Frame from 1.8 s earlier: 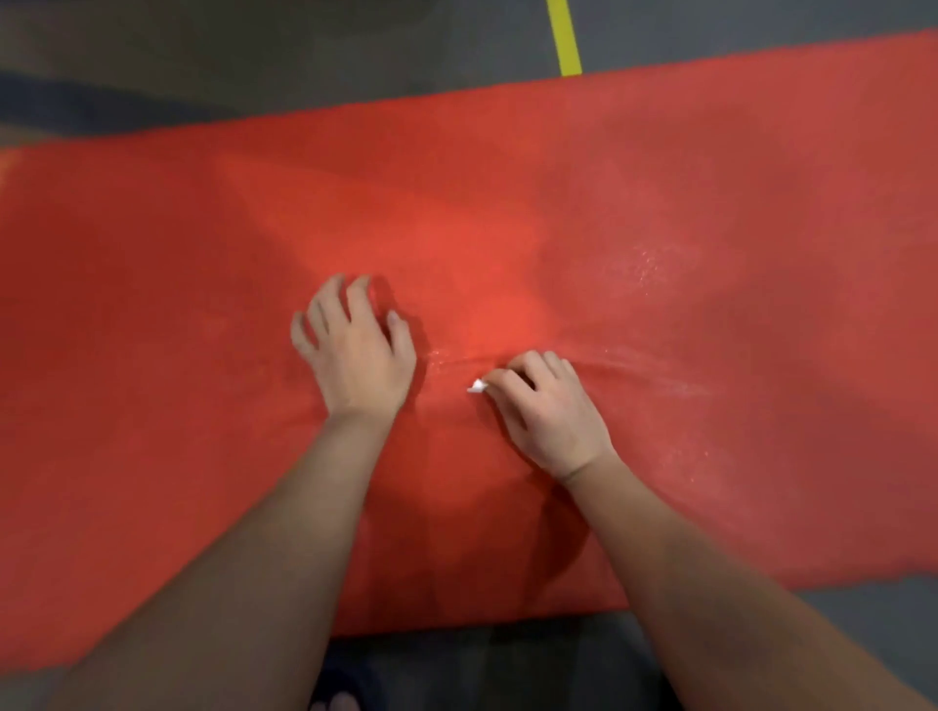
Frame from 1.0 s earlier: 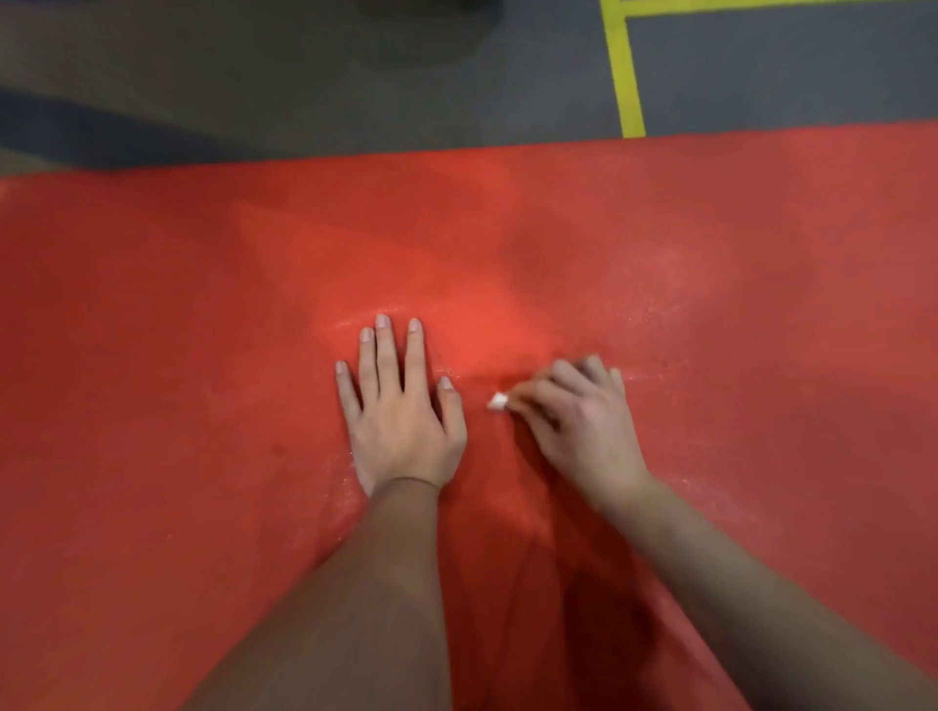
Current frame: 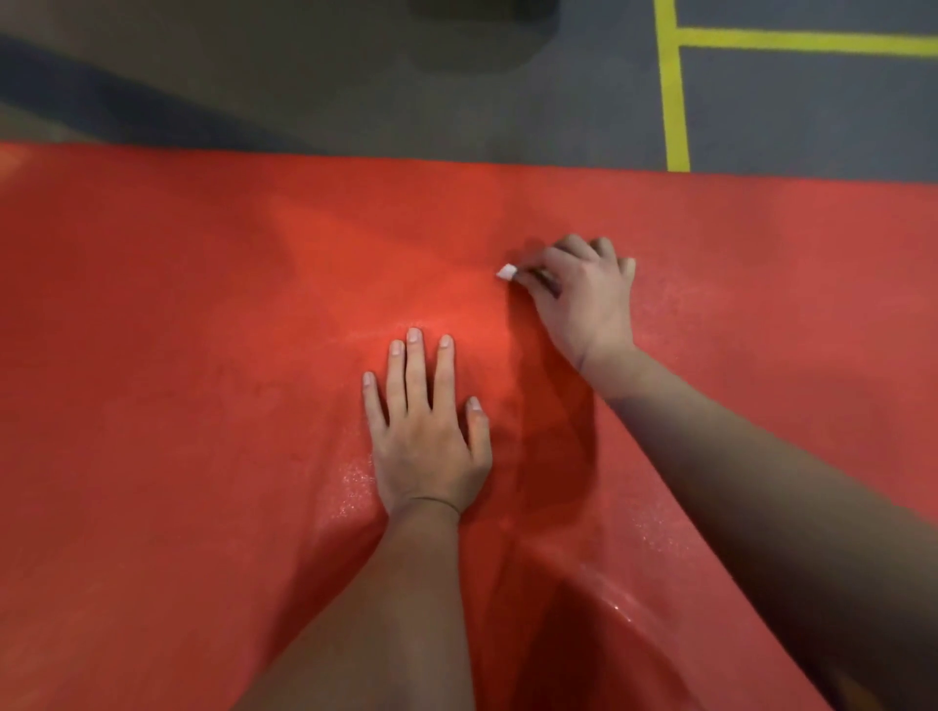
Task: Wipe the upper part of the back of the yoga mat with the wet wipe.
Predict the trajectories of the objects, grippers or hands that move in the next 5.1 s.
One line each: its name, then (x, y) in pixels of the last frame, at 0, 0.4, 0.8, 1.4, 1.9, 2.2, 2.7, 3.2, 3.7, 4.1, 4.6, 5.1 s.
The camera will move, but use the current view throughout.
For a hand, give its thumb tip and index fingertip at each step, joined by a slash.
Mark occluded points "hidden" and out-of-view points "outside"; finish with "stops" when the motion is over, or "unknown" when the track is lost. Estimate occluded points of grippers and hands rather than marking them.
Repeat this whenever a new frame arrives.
crumpled white wet wipe: (509, 273) (506, 230) (522, 177) (557, 162) (552, 255) (565, 272) (566, 424) (553, 537) (534, 646) outside outside outside
left hand: (467, 402)/(436, 339) (467, 402)/(436, 340) (467, 402)/(436, 340) (468, 401)/(437, 339) (468, 401)/(436, 338) (469, 401)/(439, 336) (481, 401)/(445, 335) (501, 583)/(511, 497) outside/(476, 543) outside/(470, 542) outside/(469, 546) (496, 706)/(469, 543)
right hand: (514, 270)/(523, 271) (514, 226)/(521, 225) (530, 176)/(536, 179) (576, 166)/(570, 170) (560, 254)/(563, 260) (580, 275)/(584, 275) (577, 432)/(575, 428) (558, 541)/(559, 528) (546, 660)/(549, 649) outside outside outside

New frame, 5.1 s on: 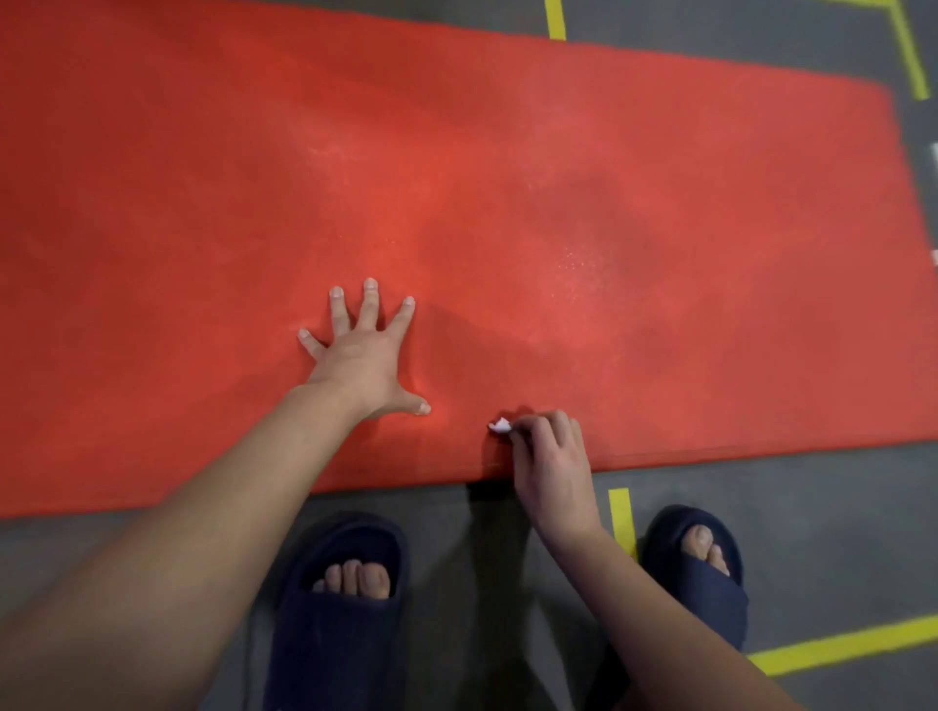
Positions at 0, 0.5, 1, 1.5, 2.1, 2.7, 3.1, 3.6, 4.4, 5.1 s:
crumpled white wet wipe: (501, 427) (497, 337) (487, 226) (491, 129) (469, 43) (507, 63) (501, 117) (498, 199) (498, 241) (506, 294)
left hand: (436, 407)/(409, 297) (424, 241)/(408, 196) (438, 165)/(405, 118) (436, 166)/(403, 117) (433, 165)/(403, 116) (433, 166)/(401, 115) (434, 167)/(403, 117) (435, 165)/(402, 117) (448, 291)/(421, 244) (449, 286)/(420, 241)
right hand: (520, 433)/(520, 430) (514, 335)/(505, 339) (505, 229)/(499, 226) (500, 128)/(500, 135) (477, 32)/(482, 50) (514, 64)/(518, 75) (510, 116)/(506, 119) (513, 200)/(506, 199) (516, 242)/(515, 247) (518, 296)/(525, 305)

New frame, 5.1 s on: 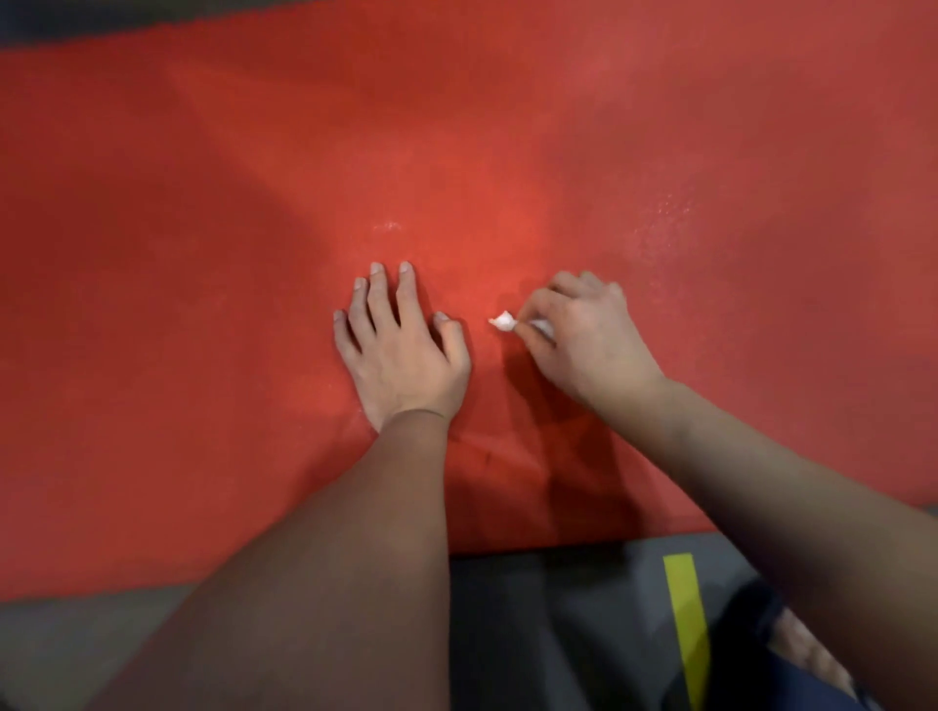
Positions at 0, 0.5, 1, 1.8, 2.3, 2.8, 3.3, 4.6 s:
crumpled white wet wipe: (506, 321) (493, 477) (548, 554) (538, 263) (534, 272) (505, 181) (475, 67) outside
left hand: (436, 318)/(397, 268) (435, 317)/(394, 267) (435, 318)/(395, 268) (436, 318)/(394, 270) (435, 199)/(386, 155) stops
right hand: (520, 323)/(533, 331) (503, 479)/(518, 482) (560, 547)/(576, 545) (557, 272)/(565, 265) (551, 275)/(557, 272) (521, 181)/(528, 183) (485, 62)/(489, 70) outside

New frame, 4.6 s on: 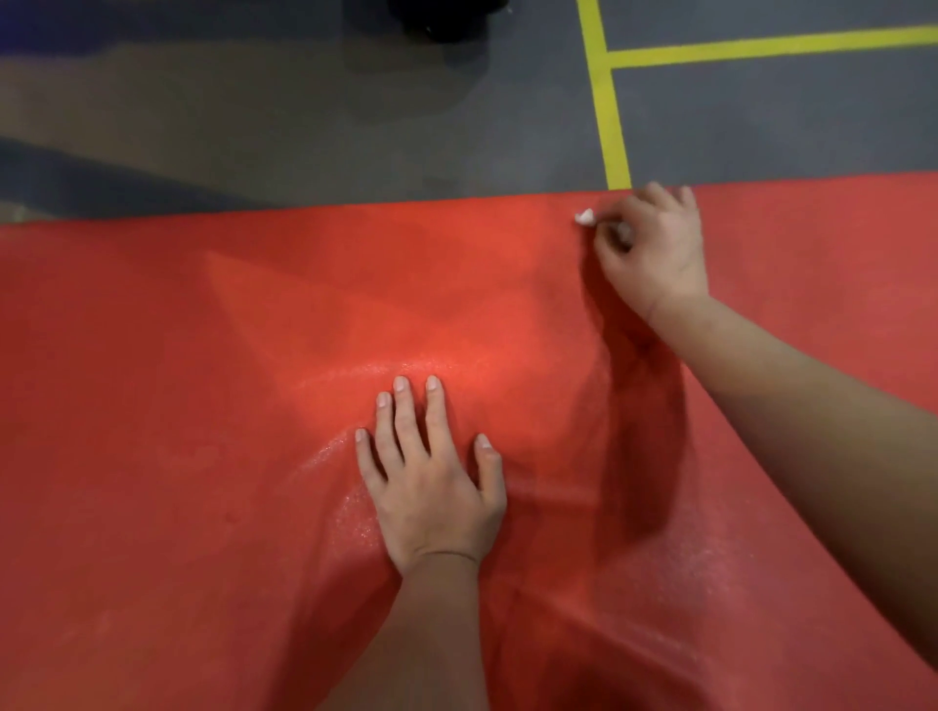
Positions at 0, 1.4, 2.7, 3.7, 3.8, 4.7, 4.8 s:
crumpled white wet wipe: (586, 218) (606, 500) (652, 586) outside outside outside (649, 633)
left hand: (474, 439)/(423, 384) (475, 439)/(423, 383) (492, 479)/(443, 403) (565, 677)/(486, 601) (556, 663)/(479, 593) (524, 622)/(489, 602) (536, 555)/(506, 538)
right hand: (609, 226)/(593, 221) (636, 501)/(625, 492) (724, 626)/(629, 578) outside outside outside (679, 646)/(664, 630)

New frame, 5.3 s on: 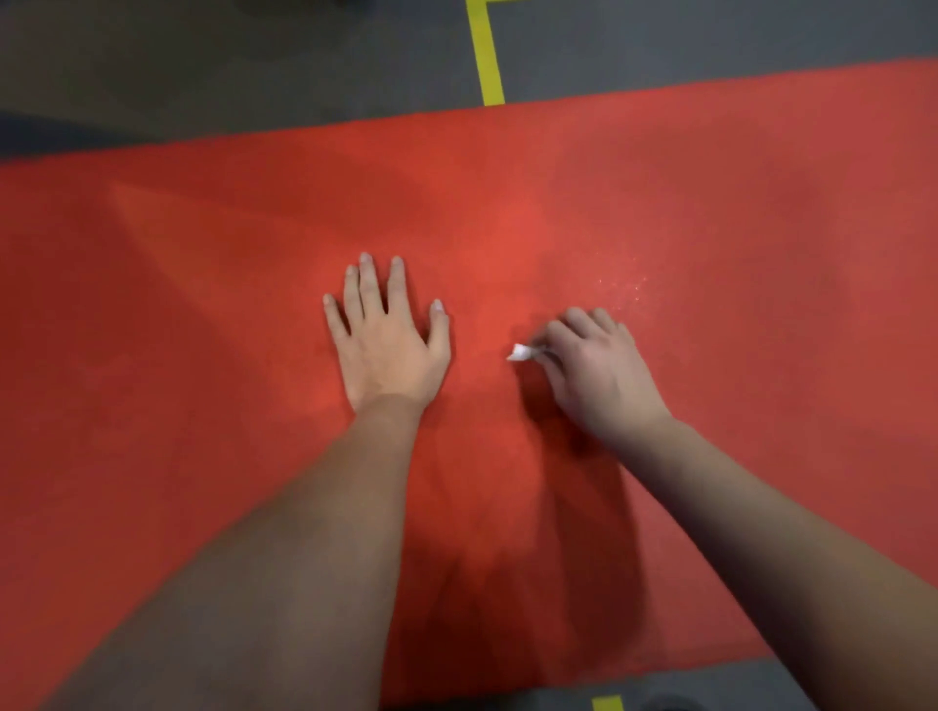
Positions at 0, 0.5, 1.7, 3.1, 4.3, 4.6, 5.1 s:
crumpled white wet wipe: (522, 352) (500, 292) (520, 121) (556, 318) (565, 511) (571, 537) (630, 672)
left hand: (433, 306)/(389, 262) (431, 305)/(385, 261) (434, 306)/(386, 262) (454, 366)/(402, 325) (487, 505)/(397, 420) (487, 510)/(396, 422) (488, 509)/(394, 428)
right hand: (539, 352)/(546, 351) (516, 298)/(515, 294) (536, 119)/(530, 125) (575, 314)/(576, 323) (584, 516)/(582, 519) (592, 544)/(592, 547) (650, 675)/(643, 674)

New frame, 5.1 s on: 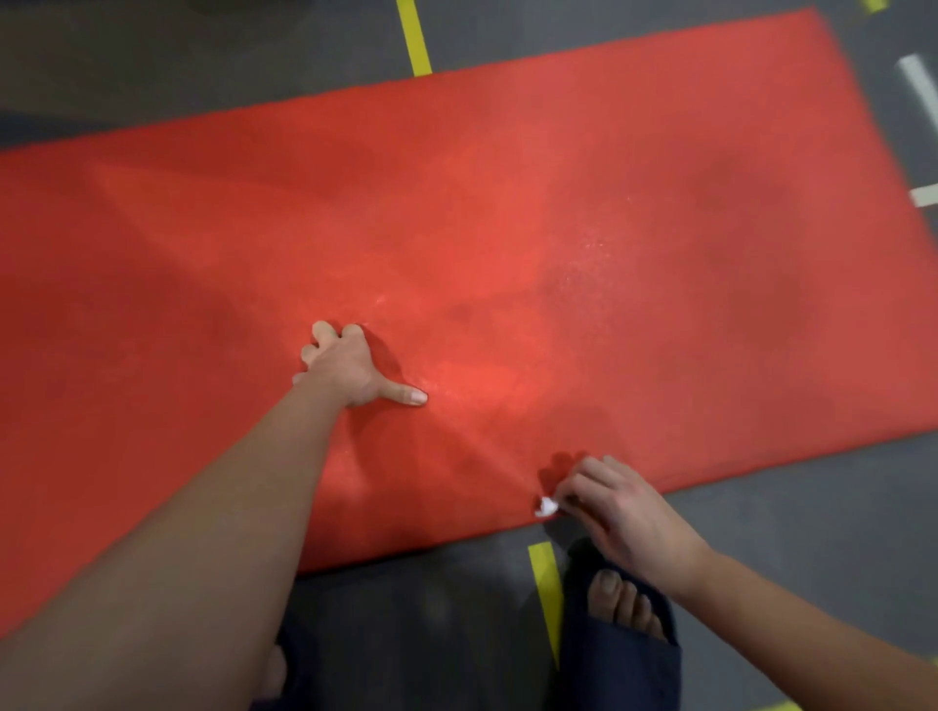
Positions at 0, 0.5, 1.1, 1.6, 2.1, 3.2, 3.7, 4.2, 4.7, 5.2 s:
crumpled white wet wipe: (548, 506) (537, 435) (508, 284) (467, 137) (450, 65) (521, 239) (551, 348) (557, 415) (569, 428) (621, 435)
left hand: (432, 400)/(355, 351) (366, 271)/(342, 293) (411, 237)/(373, 197) (409, 242)/(372, 198) (411, 240)/(373, 198) (410, 236)/(370, 196) (426, 230)/(374, 194) (505, 389)/(415, 309) (510, 409)/(418, 312) (508, 409)/(419, 310)
right hand: (562, 503)/(559, 507) (547, 434)/(551, 435) (519, 280)/(518, 278) (479, 130)/(475, 130) (460, 50)/(463, 55) (530, 239)/(529, 236) (551, 353)/(565, 353) (564, 421)/(579, 426) (578, 427)/(592, 435) (632, 434)/(634, 439)

